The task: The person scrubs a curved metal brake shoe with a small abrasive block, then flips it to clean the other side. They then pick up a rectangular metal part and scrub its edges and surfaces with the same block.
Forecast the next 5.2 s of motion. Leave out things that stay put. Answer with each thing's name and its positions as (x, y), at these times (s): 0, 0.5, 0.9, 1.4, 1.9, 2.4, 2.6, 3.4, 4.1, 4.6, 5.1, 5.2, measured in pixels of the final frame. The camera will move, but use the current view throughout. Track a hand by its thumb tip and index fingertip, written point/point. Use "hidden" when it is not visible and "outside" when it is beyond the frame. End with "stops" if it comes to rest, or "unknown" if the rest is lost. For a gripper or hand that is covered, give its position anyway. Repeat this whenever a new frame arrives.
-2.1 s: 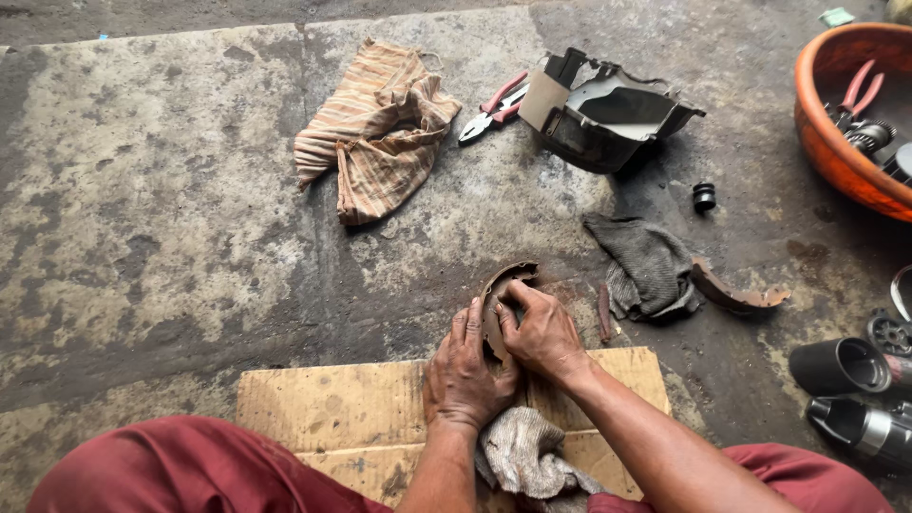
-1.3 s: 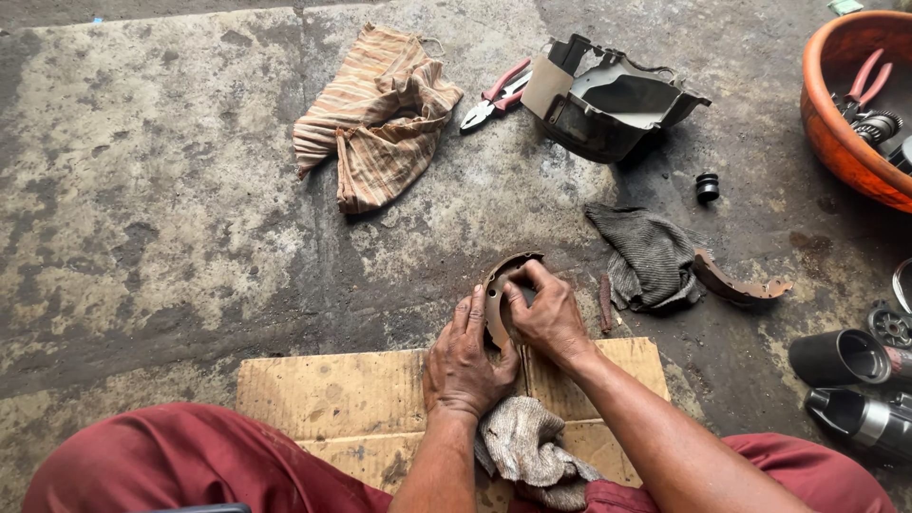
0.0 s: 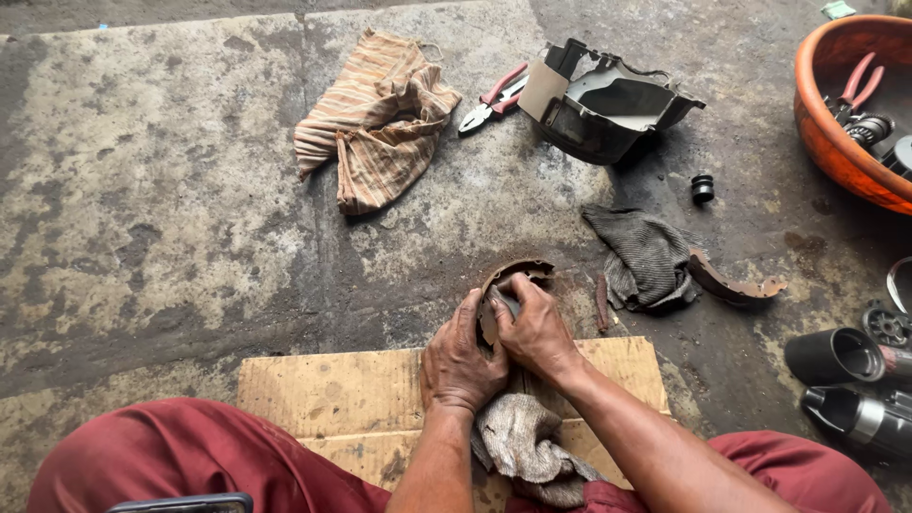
curved rusty brake shoe: (494, 288) (495, 284) (497, 280) (496, 286) (498, 286) (496, 285) (497, 283) (499, 281) (500, 279) (498, 286) (503, 277) (506, 274)
small gray abrasive block: (503, 299) (503, 298) hidden hidden hidden hidden hidden hidden (547, 285) hidden hidden hidden
dirty off-white knitted rag: (527, 445) (527, 445) (527, 445) (527, 445) (527, 445) (527, 445) (527, 445) (527, 445) (527, 445) (554, 332) (582, 425) (555, 333)
right hand: (497, 293)/(501, 290) (503, 293)/(502, 291) (503, 315)/(505, 306) (510, 311)/(502, 304) (515, 312)/(516, 309) (507, 323)/(501, 314) (507, 315)/(502, 302) (509, 305)/(504, 285) (512, 323)/(543, 286) (541, 296)/(553, 281) (558, 379)/(558, 374) (550, 321)/(541, 301)

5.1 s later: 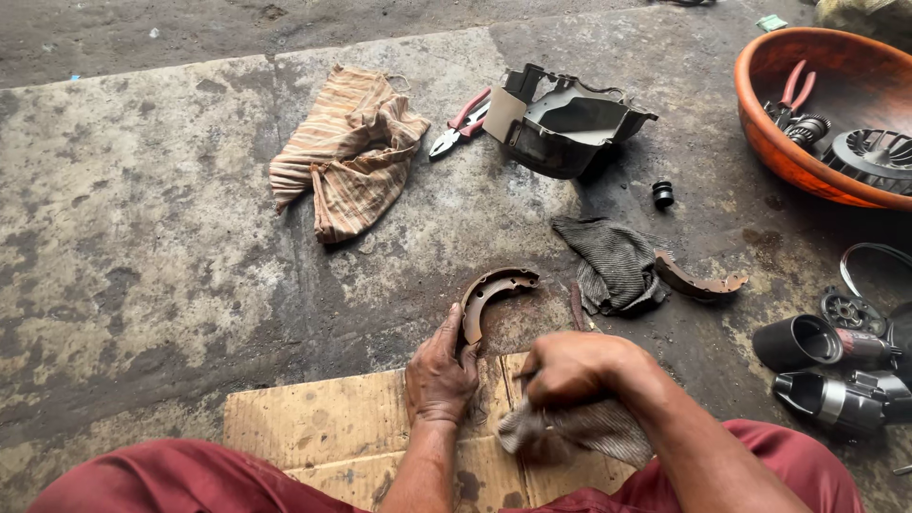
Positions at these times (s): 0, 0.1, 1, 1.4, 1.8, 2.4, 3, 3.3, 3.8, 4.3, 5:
small gray abrasive block: hidden hidden (498, 305) (490, 310) (489, 318) (500, 310) (511, 301) (517, 297) (480, 317) (484, 314) (503, 298)
dirty off-white knitted rag: (567, 430) (535, 342) (557, 391) stops
right hand: (541, 387)/(541, 382) (528, 330)/(520, 312) (497, 312)/(498, 305) (496, 314)/(491, 298) (494, 316)/(492, 309) (495, 319)/(492, 312) (503, 316)/(496, 316) (516, 299)/(520, 295) (492, 316)/(483, 303) (496, 306)/(487, 302) (510, 301)/(506, 290)

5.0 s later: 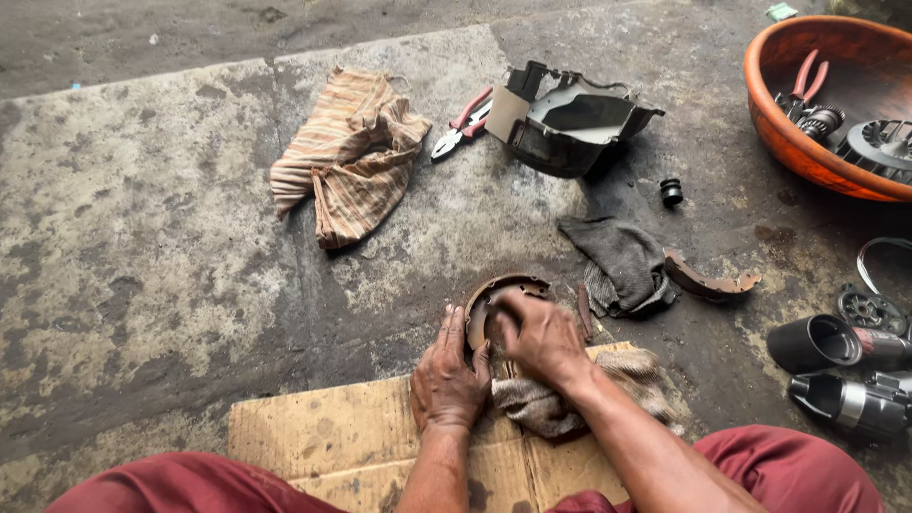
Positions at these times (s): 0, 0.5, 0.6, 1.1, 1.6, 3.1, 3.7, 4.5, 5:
small gray abrasive block: (502, 309) (544, 290) (566, 278) (492, 311) (484, 329) hidden (513, 304) (494, 311) (503, 313)
right hand: (509, 313)/(505, 301) (551, 297)/(550, 278) (567, 281)/(562, 275) (498, 321)/(497, 307) (492, 331)/(490, 324) (484, 329)/(476, 323) (514, 297)/(507, 280) (506, 317)/(499, 304) (510, 316)/(505, 311)

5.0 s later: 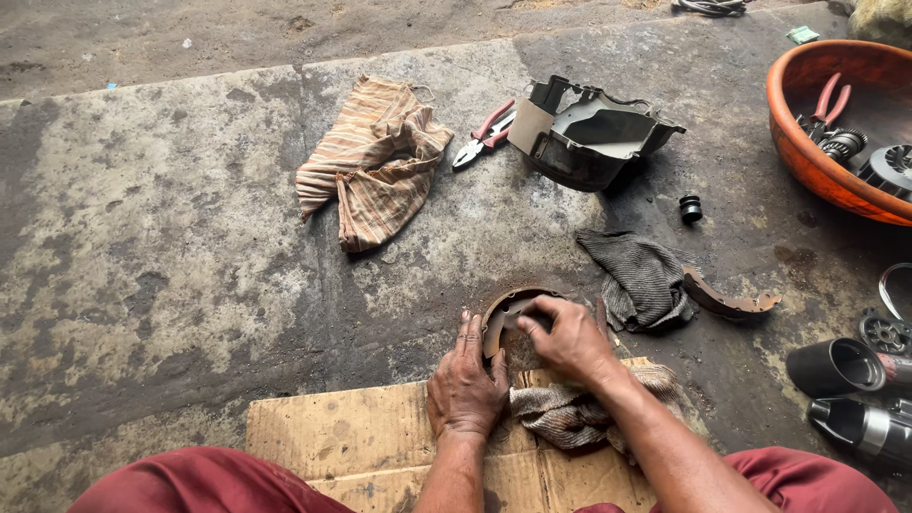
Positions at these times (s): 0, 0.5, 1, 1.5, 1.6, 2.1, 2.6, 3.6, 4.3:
curved rusty brake shoe: (497, 309) (500, 306) (500, 311) (501, 308) (502, 311) (502, 309) (501, 311) (499, 310) (489, 291)
small gray abrasive block: (519, 318) (544, 296) (521, 312) (518, 314) (501, 333) (525, 307) (521, 315) (536, 321) (553, 294)
left hand: (498, 354)/(471, 314) (493, 357)/(468, 317) (500, 354)/(471, 316) (501, 351)/(473, 311) (498, 354)/(471, 317) (501, 356)/(473, 317) (501, 355)/(474, 314) (497, 355)/(469, 315) (497, 362)/(474, 336)
right hand: (527, 321)/(521, 316) (553, 300)/(549, 288) (524, 321)/(523, 323) (520, 322)/(518, 321) (518, 326)/(513, 321) (538, 313)/(535, 307) (521, 327)/(522, 313) (528, 331)/(533, 318) (543, 310)/(542, 287)

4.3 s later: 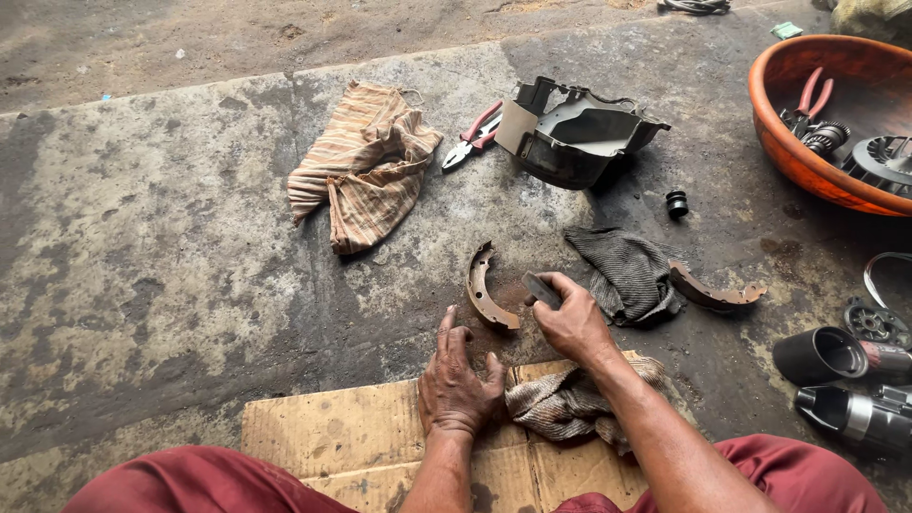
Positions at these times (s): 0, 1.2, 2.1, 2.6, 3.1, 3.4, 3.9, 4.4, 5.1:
curved rusty brake shoe: (479, 289) (473, 315) stops
small gray abrasive block: (542, 291) (507, 315) (489, 324) hidden hidden hidden hidden hidden hidden
left hand: (488, 360)/(465, 334) (492, 364)/(454, 306) stops
right hand: (532, 307)/(532, 284) (514, 326)/(511, 319) (488, 328)/(485, 321) (486, 337)/(488, 333) (487, 345)/(489, 340) (489, 352)/(491, 346) (491, 345)/(490, 339) (494, 351)/(496, 348) (492, 350)/(491, 343)

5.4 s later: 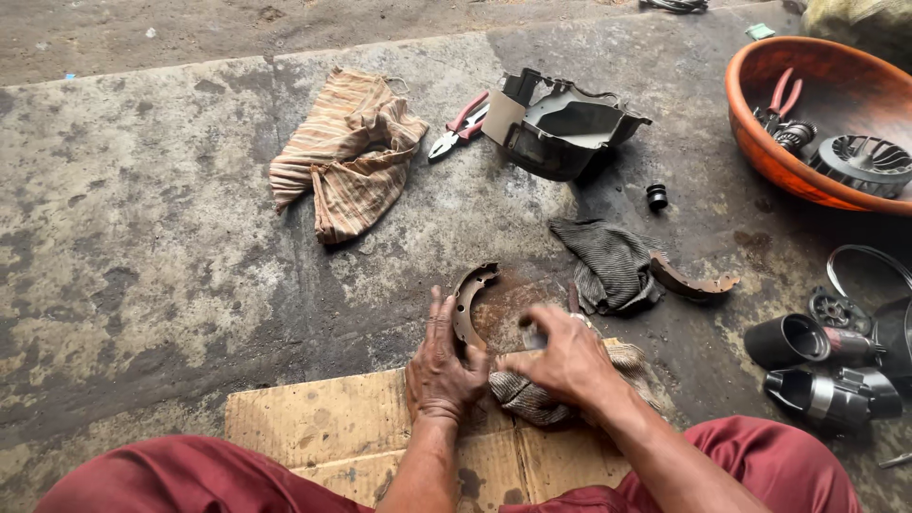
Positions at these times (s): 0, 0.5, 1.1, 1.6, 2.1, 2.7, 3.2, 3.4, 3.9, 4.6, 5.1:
small gray abrasive block: (533, 336) hidden hidden (497, 330) (491, 341) hidden hidden hidden hidden hidden hidden
dirty off-white knitted rag: (564, 390) (560, 352) (579, 348) (611, 363) stops
left hand: (465, 344)/(443, 288) (446, 345)/(453, 314) (443, 344)/(451, 314) (447, 345)/(455, 315) (449, 346)/(458, 315) (448, 344)/(459, 314) (448, 341)/(456, 314) (448, 344)/(455, 309) stops
right hand: (501, 365)/(520, 338) (464, 331)/(467, 319) (490, 382)/(487, 368) (503, 335)/(499, 329) (484, 347)/(484, 345) (480, 343)/(480, 333) (478, 331)/(481, 328) (492, 350)/(495, 349) (493, 343)/(483, 331) (487, 326)/(489, 326) (493, 326)/(494, 334)

